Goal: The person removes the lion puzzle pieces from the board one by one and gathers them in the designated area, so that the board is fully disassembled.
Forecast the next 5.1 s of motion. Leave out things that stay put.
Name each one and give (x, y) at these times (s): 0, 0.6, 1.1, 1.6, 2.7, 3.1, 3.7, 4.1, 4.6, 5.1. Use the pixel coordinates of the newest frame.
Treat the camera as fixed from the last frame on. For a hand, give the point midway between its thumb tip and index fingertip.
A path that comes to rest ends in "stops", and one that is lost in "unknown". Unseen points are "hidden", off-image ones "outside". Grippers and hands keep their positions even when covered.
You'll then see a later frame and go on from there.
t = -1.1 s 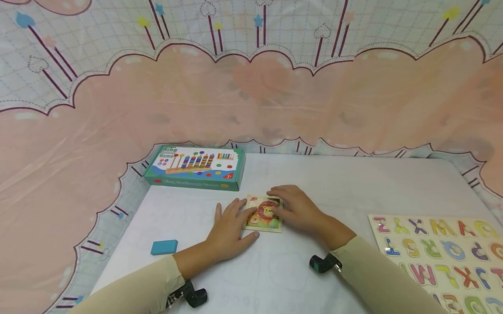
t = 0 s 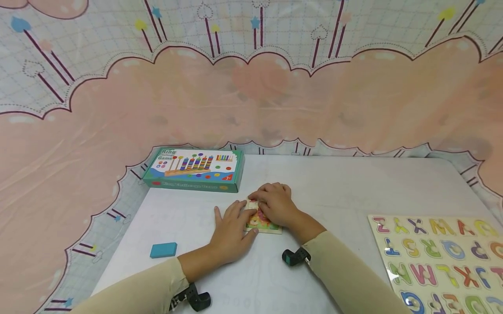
cream corner puzzle piece with red mark: (252, 204) (252, 204) (254, 203) (254, 202) (277, 198) (290, 202) stops
left hand: (252, 220) (251, 219) (247, 208) stops
right hand: (249, 200) (249, 201) (250, 201) (248, 200) (271, 195) (284, 196) (283, 199) (284, 198) (281, 198) (266, 199)

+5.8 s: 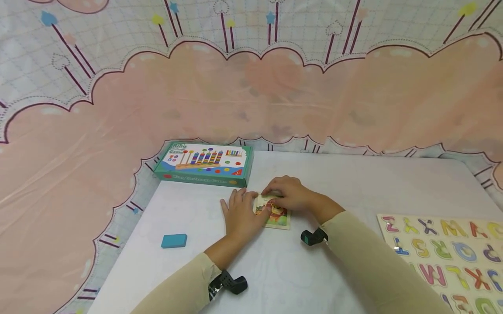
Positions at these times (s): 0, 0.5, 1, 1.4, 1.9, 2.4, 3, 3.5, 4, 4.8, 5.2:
puzzle piece with top of mane: (270, 200) (272, 200) (272, 199) (270, 197) (281, 196) (298, 197) (312, 199) (311, 200) (311, 200) (312, 198) hidden
right hand: (261, 198) (262, 200) (262, 199) (261, 197) (273, 195) (292, 197) (304, 199) (304, 199) (305, 198) (303, 192) (293, 191)

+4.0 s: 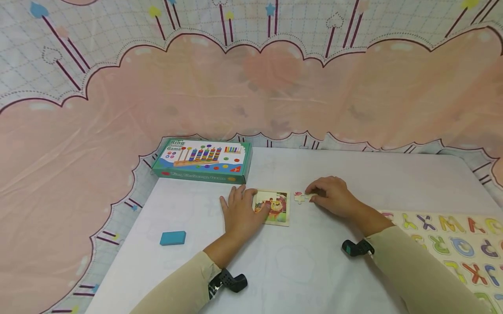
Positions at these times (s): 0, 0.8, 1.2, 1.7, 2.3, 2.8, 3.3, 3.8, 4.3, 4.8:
right hand: (304, 195) (303, 189) (292, 188) (278, 192) (274, 199) (274, 199) (273, 197) (272, 195) (272, 193) (279, 191)

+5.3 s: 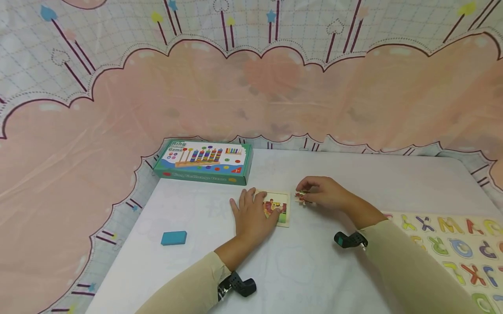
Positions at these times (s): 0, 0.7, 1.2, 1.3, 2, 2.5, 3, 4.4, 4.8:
corner puzzle piece with dark foliage: (301, 197) (318, 198) (325, 199) (326, 199) stops
left hand: (267, 201) (267, 201) (267, 201) (267, 201) (267, 201) (266, 203) (263, 206) (255, 208) (255, 208)
right hand: (295, 195) (311, 195) (319, 197) (320, 197) (320, 197) (319, 196) (316, 195) (265, 198) (258, 201)

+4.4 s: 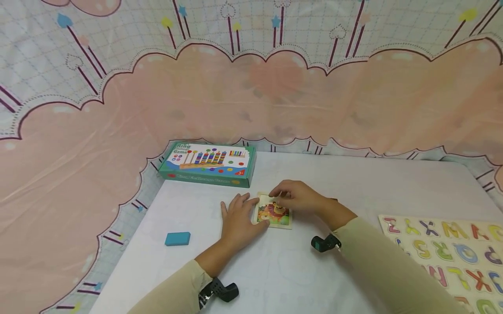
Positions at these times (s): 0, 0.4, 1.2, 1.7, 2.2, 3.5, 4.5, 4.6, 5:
green edge puzzle piece: (263, 209) (263, 209) (265, 206) (265, 207) (265, 206) (266, 205) (286, 207) (289, 207) (299, 211)
right hand: (268, 199) (261, 203) (261, 205) (260, 205) (260, 205) (261, 201) (282, 199) (285, 200) (295, 204)

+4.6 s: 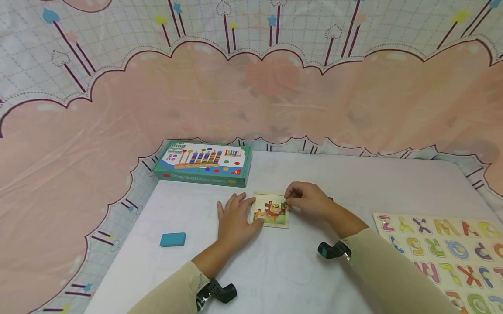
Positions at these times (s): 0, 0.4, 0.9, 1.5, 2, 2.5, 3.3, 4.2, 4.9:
green edge puzzle piece: (285, 207) (295, 210) (299, 212) (299, 212) (299, 212) (299, 211) hidden hidden hidden
left hand: (253, 208) (253, 208) (253, 208) (253, 208) (252, 208) (254, 207) (262, 205) stops
right hand: (281, 200) (291, 204) (295, 209) (295, 208) (296, 208) (295, 202) (267, 199) (265, 206) (266, 205)

